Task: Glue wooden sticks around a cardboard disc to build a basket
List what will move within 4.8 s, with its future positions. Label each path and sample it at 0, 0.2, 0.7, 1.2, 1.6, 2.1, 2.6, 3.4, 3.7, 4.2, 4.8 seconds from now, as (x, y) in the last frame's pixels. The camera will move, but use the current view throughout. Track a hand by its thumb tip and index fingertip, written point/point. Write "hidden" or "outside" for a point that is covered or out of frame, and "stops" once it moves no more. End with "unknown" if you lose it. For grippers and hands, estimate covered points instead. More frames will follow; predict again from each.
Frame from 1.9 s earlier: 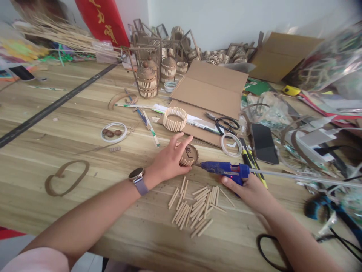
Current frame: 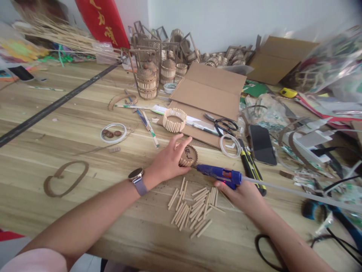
blue hot glue gun: (224, 175) (224, 175) (230, 164) (217, 157) (215, 156) (215, 156) (215, 156) (215, 156) (215, 156) (214, 156) (218, 154)
right hand: (214, 180)/(214, 177) (214, 180)/(214, 177) (220, 169)/(218, 172) (224, 164)/(223, 161) (185, 195)/(180, 196) (195, 185)/(186, 186) (196, 165)/(196, 167) (195, 163)/(193, 165) (195, 163)/(194, 164) (210, 156)/(211, 157) (218, 166)/(221, 166)

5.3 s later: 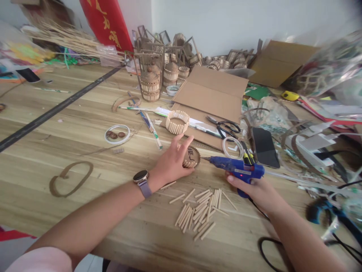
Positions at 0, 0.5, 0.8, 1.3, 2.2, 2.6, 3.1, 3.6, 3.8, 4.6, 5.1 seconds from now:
blue hot glue gun: (238, 168) (232, 176) (230, 178) (227, 178) (227, 179) (229, 176) (224, 163) (221, 162) stops
short wooden stick: hidden hidden hidden hidden hidden hidden hidden hidden hidden (227, 188) (221, 163)
left hand: (191, 169)/(193, 137) (190, 169)/(192, 137) (191, 168)/(193, 137) (190, 169)/(192, 137) (190, 168)/(193, 138) (190, 169)/(193, 137) (192, 176)/(198, 143) stops
right hand: (225, 176)/(224, 176) (218, 181)/(219, 179) (218, 182)/(218, 180) (216, 182)/(219, 182) (215, 182)/(218, 183) (217, 180)/(218, 178) (227, 167)/(223, 164) (190, 199)/(190, 204) (189, 195)/(189, 200) (224, 191)/(220, 200) (217, 168)/(219, 159)

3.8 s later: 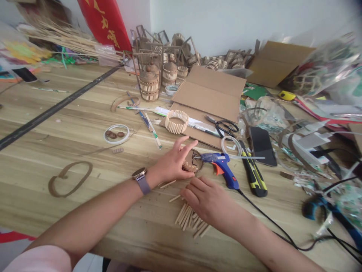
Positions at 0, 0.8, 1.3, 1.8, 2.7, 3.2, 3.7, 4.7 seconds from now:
short wooden stick: hidden (225, 186) (219, 161) (212, 168) (203, 171) (199, 172) (196, 170) (195, 169)
right hand: (188, 194)/(188, 199) (222, 188)/(218, 198) (215, 167)/(218, 158) (218, 167)/(205, 168) (212, 169)/(204, 174) (203, 172)/(197, 167) (202, 171)/(194, 166) (201, 169)/(194, 168)

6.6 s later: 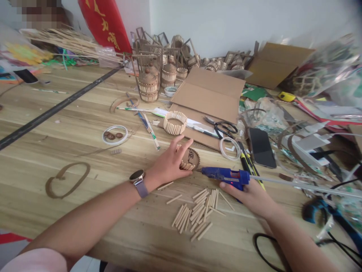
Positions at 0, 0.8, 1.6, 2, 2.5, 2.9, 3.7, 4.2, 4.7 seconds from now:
blue hot glue gun: (231, 177) (226, 179) (224, 179) (225, 180) (233, 171) (223, 163) (218, 162) stops
short wooden stick: hidden hidden hidden hidden hidden hidden hidden (196, 198) (200, 172)
right hand: (218, 184)/(213, 179) (215, 184)/(212, 182) (214, 184)/(211, 181) (213, 185)/(213, 183) (218, 175)/(218, 175) (221, 170)/(221, 177) (205, 196)/(195, 198) (204, 197)/(195, 198) (202, 172)/(201, 176)

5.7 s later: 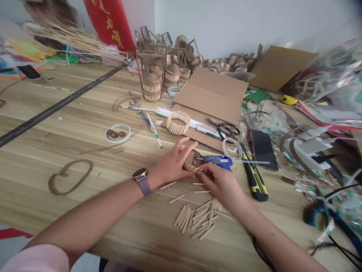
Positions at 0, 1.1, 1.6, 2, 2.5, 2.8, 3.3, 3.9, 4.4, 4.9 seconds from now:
blue hot glue gun: (222, 162) (222, 164) (223, 163) (250, 167) (241, 170) (236, 177) (230, 181) (228, 184) stops
left hand: (196, 177)/(198, 143) (192, 176)/(199, 141) (191, 171)/(198, 141) stops
right hand: (200, 172)/(197, 176) (227, 170)/(229, 174) (223, 174)/(227, 174) (234, 178)/(239, 178) (227, 178)/(226, 183) (223, 182)/(219, 179) (218, 185)/(215, 183) (217, 186)/(219, 190) stops

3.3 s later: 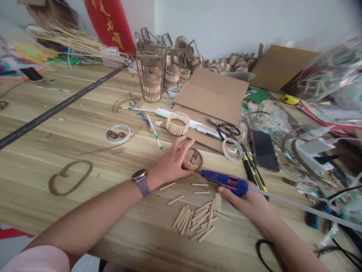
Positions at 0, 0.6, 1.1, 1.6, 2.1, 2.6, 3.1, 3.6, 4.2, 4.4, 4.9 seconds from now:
blue hot glue gun: (229, 182) (227, 185) (227, 185) (226, 185) (227, 185) (225, 168) (221, 163) (220, 160) stops
short wooden stick: (200, 184) (200, 184) (200, 184) (200, 184) (200, 184) (200, 184) (200, 184) (198, 183) (200, 171) (199, 169) (196, 168)
right hand: (217, 186)/(215, 184) (216, 187)/(219, 191) (216, 187)/(219, 191) (217, 187)/(219, 191) (216, 186)/(221, 191) (223, 174)/(219, 176) (222, 177)/(221, 178) (205, 181)/(198, 182) (202, 172)/(202, 175) (202, 168)/(201, 172) (200, 168)/(198, 170)

